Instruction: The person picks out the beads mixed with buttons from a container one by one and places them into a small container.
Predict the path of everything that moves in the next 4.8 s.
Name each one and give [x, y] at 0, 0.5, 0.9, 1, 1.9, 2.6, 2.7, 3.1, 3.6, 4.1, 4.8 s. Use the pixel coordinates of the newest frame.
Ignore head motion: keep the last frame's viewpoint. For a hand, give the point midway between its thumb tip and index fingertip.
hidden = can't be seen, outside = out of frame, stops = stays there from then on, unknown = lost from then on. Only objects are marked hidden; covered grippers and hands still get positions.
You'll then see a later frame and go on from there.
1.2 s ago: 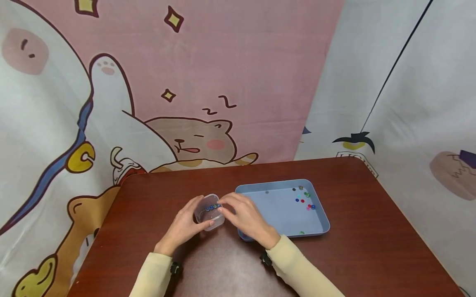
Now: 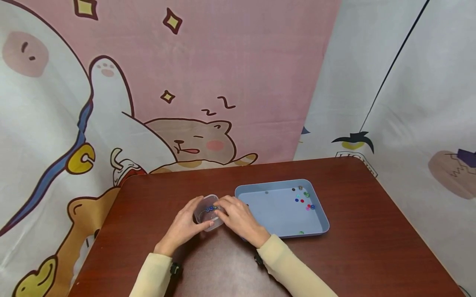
left hand: [212, 210] [213, 210] [213, 210] [213, 210] [213, 211] [214, 206] [217, 204] [244, 201] [285, 211] [304, 221] [311, 232]
right hand: [219, 209] [239, 204] [263, 201] [273, 202] [318, 207] [326, 211] stops

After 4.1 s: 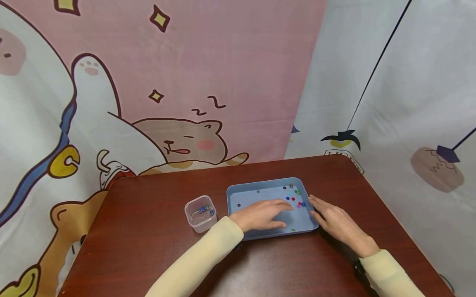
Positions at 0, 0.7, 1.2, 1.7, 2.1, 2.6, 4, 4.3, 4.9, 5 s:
green glass bead: [293, 229] [293, 229] [293, 229] [292, 228] [286, 225] [271, 220] [211, 213] [205, 211] [200, 213] [200, 213]
left hand: [295, 219] [302, 229] [300, 231] [298, 231] [292, 227] [277, 222] [217, 216] [209, 214] [205, 215] [205, 215]

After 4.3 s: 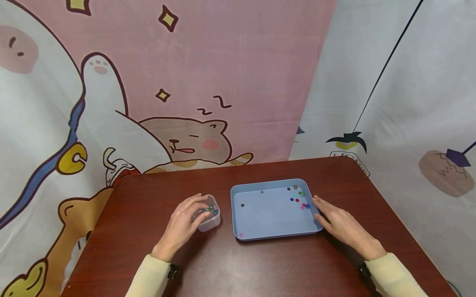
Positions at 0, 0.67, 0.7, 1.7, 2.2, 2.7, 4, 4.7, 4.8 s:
green glass bead: [210, 210] [204, 212] [204, 212] [202, 212] stops
left hand: [213, 213] [209, 214] [209, 214] [230, 199] [280, 204] [307, 208] [318, 207] [314, 210] [314, 210]

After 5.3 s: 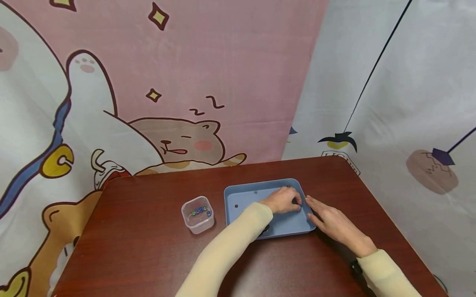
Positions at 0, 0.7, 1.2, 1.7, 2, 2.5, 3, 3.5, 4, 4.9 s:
blue glass bead: [300, 205] [290, 186] [271, 182] [247, 182] [230, 185] [207, 198] [201, 208] [199, 213] [207, 215] [207, 215]
left hand: [306, 208] [297, 189] [279, 184] [254, 184] [238, 188] [215, 201] [207, 210] [205, 216] [205, 215] [253, 204]

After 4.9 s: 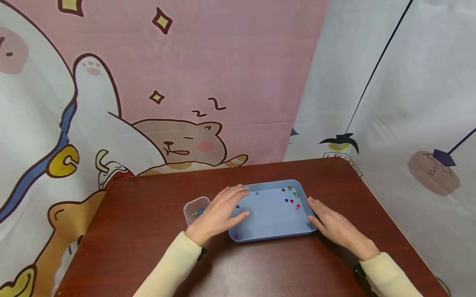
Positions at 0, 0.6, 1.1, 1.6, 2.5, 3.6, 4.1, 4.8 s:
green glass bead: [297, 196] [297, 196] [297, 196] [297, 196] [297, 196] [296, 197] [289, 183] [266, 174]
left hand: [254, 204] [293, 199] [304, 201] [307, 197] [305, 197] [303, 198] [296, 184] [274, 177]

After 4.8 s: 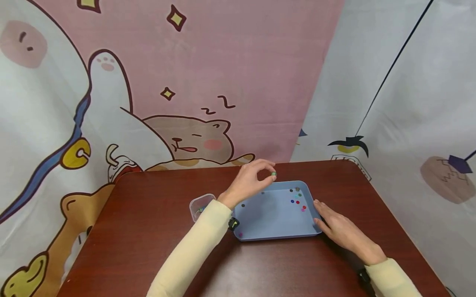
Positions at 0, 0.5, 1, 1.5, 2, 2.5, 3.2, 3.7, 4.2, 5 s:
green glass bead: [274, 174] [243, 181] [215, 191] [204, 206] [202, 209] [202, 210] [203, 209] [205, 210] stops
left hand: [281, 177] [250, 184] [223, 194] [210, 208] [209, 212] [209, 213] [209, 212] [220, 208] [206, 208] [204, 209]

